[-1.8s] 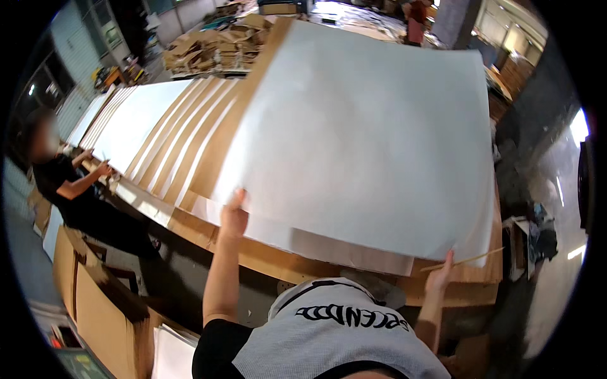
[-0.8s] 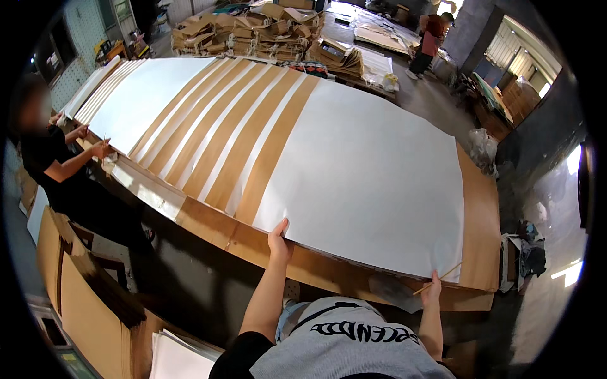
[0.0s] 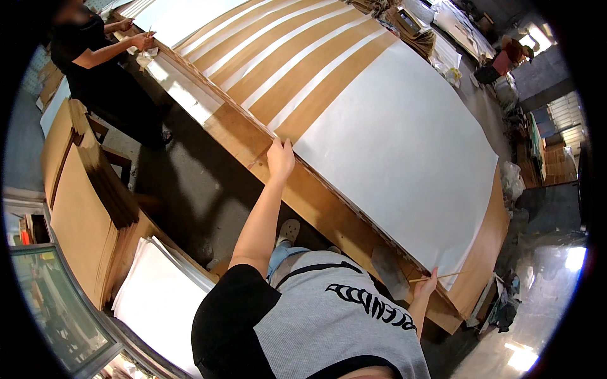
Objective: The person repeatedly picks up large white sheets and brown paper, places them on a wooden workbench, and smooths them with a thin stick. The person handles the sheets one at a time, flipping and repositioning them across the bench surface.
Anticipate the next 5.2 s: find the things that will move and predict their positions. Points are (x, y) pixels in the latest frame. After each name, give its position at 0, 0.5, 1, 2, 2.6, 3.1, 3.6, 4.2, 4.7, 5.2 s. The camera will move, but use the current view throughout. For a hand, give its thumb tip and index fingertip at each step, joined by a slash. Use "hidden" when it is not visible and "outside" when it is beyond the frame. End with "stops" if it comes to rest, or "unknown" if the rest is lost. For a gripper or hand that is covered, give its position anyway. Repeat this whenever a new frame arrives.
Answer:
thin wooden stick: (437, 278) (434, 278) (418, 280) (440, 285) (434, 287) (433, 287) (434, 279) (435, 285) (386, 202) (421, 253)
left hand: (287, 141)/(285, 147) (288, 140)/(286, 151) (327, 174)/(328, 167) (322, 181)/(325, 177) (318, 179)/(321, 176) (317, 178)/(319, 173) (320, 181)/(322, 175) (317, 173)/(306, 167) (327, 167)/(326, 168) (315, 214)/(319, 215)
right hand: (438, 266)/(433, 265) (437, 268)/(431, 270) (434, 269)/(430, 267) (438, 279)/(432, 276) (434, 280)/(428, 276) (430, 279)/(425, 279) (427, 283)/(418, 283) (437, 279)/(429, 279) (391, 222)/(393, 224) (417, 267)/(415, 268)

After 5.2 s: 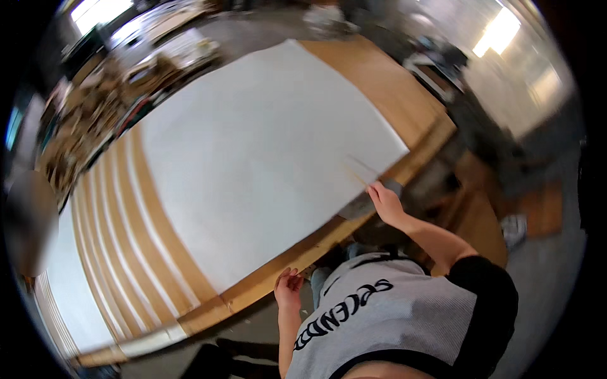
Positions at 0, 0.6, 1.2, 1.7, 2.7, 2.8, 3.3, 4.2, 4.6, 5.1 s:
thin wooden stick: (360, 180) (396, 200) (471, 216) (479, 242) (484, 249) (490, 244) (488, 239) (488, 240) (482, 242) (462, 277)
large brown paper sheets: (479, 232) (479, 232) (479, 232) (479, 232) (484, 256) (493, 254) (488, 258) (478, 263) (476, 260) (463, 258)
left hand: (286, 275)/(289, 270) (372, 205)/(375, 206) (468, 190)/(469, 196) (477, 190)/(475, 193) (470, 178)/(468, 179) (469, 183)/(467, 183) (476, 203)/(473, 203) (475, 216)/(472, 212) (476, 215)/(471, 213) (471, 212)/(466, 215)
right hand: (373, 190)/(373, 190) (413, 215)/(408, 212) (471, 230)/(471, 226) (478, 248)/(477, 247) (483, 251)/(481, 253) (488, 245)/(488, 246) (485, 244)/(485, 244) (485, 241)/(486, 242) (480, 244)/(480, 244) (460, 274)/(457, 276)

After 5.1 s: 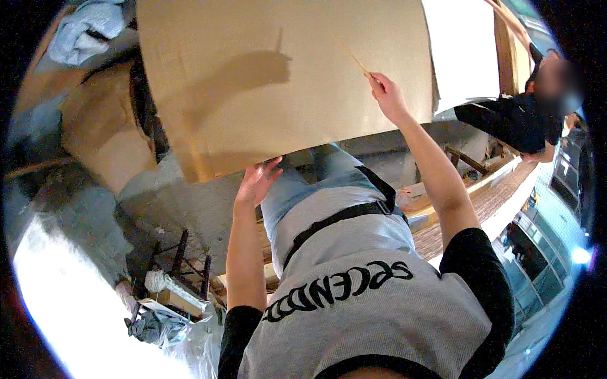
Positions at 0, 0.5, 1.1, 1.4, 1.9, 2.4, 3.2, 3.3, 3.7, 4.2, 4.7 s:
thin wooden stick: (356, 60) (400, 93) (376, 109) (306, 125) (299, 139) (371, 119) (447, 108) (445, 102) (448, 35) (229, 172) (249, 231)
large white sheet: (463, 45) (463, 45) (463, 45) (463, 45) (463, 45) (463, 45) (463, 53) (460, 41) (449, 51) (339, 68) (307, 70)
large brown paper sheets: (289, 66) (294, 76) (293, 66) (295, 61) (294, 57) (289, 50) (290, 45) (283, 42) (279, 35) (200, 37) outside
left hand: (259, 166)/(265, 157) (270, 155)/(273, 157) (281, 153)/(283, 157) (292, 147)/(292, 152) (291, 151)/(293, 153) (269, 157)/(272, 166) (266, 157)/(267, 164) (267, 158)/(268, 165) (290, 146)/(291, 152) (293, 143)/(296, 142) (285, 154)/(289, 154)
right hand: (371, 80)/(368, 76) (415, 108)/(412, 105) (402, 123)/(394, 115) (336, 130)/(323, 123) (321, 136)/(311, 129) (385, 127)/(383, 126) (442, 114)/(440, 115) (449, 108)/(448, 110) (448, 54)/(443, 55) (258, 167)/(262, 157) (273, 208)/(262, 201)

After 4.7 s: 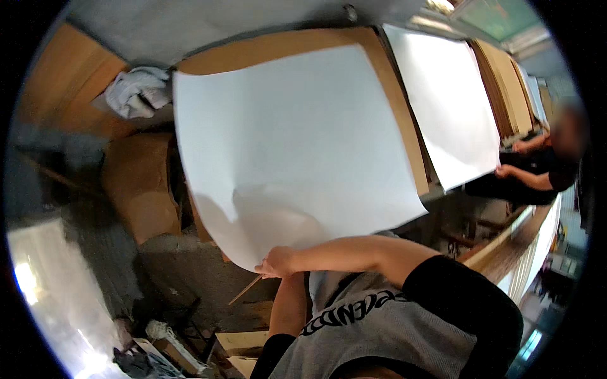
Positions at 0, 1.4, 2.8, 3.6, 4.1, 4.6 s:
thin wooden stick: (247, 289) (422, 169) (425, 192) (406, 195) (407, 198) (443, 184)
large white sheet: (294, 152) (306, 149) (322, 159) (343, 146) (360, 138) (389, 135)
large brown paper sheets: (285, 45) (359, 213) (203, 176) (210, 133) (239, 124) (375, 157)
left hand: (291, 231)/(295, 232) (278, 240)/(283, 241) (270, 236)/(275, 236) (251, 243)/(258, 246) (242, 242)/(250, 246) (258, 39)/(260, 54)
right hand: (271, 272)/(262, 265) (409, 176)/(408, 175) (413, 205)/(414, 211) (391, 207)/(389, 214) (393, 207)/(388, 212) (426, 205)/(418, 213)

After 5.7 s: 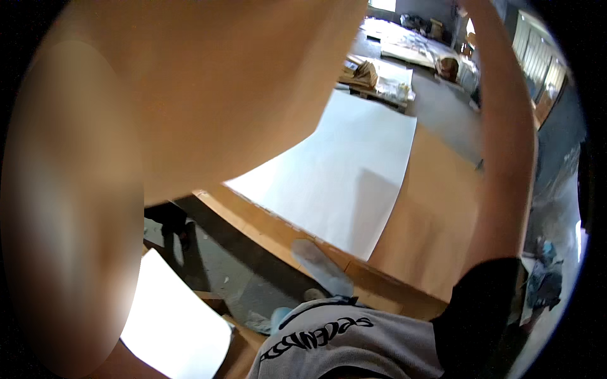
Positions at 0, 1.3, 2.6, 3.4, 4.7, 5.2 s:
thin wooden stick: hidden (366, 268) (365, 267) (360, 276) (384, 276) (367, 293)
large white sheet: hidden (325, 172) (315, 177) (327, 191) (324, 184) (329, 170)
large brown paper sheets: (218, 85) (222, 122) (214, 135) (230, 148) (234, 120) (236, 118)
right hand: outside (362, 258)/(364, 259) (366, 253)/(366, 255) (365, 261)/(366, 262) (372, 277)/(367, 283) (356, 303)/(354, 305)

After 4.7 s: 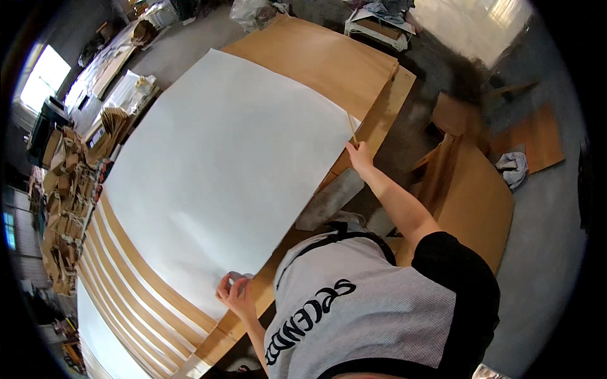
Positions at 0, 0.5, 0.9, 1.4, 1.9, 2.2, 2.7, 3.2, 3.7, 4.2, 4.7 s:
thin wooden stick: (353, 131) (366, 150) (401, 165) (456, 185) (463, 211) (482, 172) (485, 183) (487, 192) (487, 185) (487, 186) (479, 195)
large white sheet: (228, 175) (214, 165) (227, 134) (227, 134) hidden hidden hidden hidden hidden hidden hidden
large brown paper sheets: (142, 270) (136, 267) (149, 257) hidden hidden hidden hidden hidden hidden hidden hidden
large brown paper sheets: (477, 204) (477, 204) (477, 204) (477, 204) (477, 204) (487, 206) (488, 209) (489, 212) (489, 209) (485, 216) (477, 220)
left hand: (249, 284)/(245, 283) (249, 287)/(244, 286) (297, 212)/(299, 206) (417, 163)/(416, 164) (448, 142)/(446, 143) (439, 123)/(438, 125) (438, 127)/(436, 128) (453, 137)/(451, 138) (464, 155)/(463, 157) (465, 163)/(460, 164) (457, 161)/(453, 162)
right hand: (352, 142)/(354, 149) (375, 162)/(374, 166) (410, 179)/(408, 182) (457, 200)/(455, 200) (461, 220)/(462, 220) (480, 180)/(480, 178) (483, 189)/(482, 188) (484, 194)/(484, 193) (485, 192)/(485, 191) (483, 190)/(483, 191) (474, 196)/(476, 196)

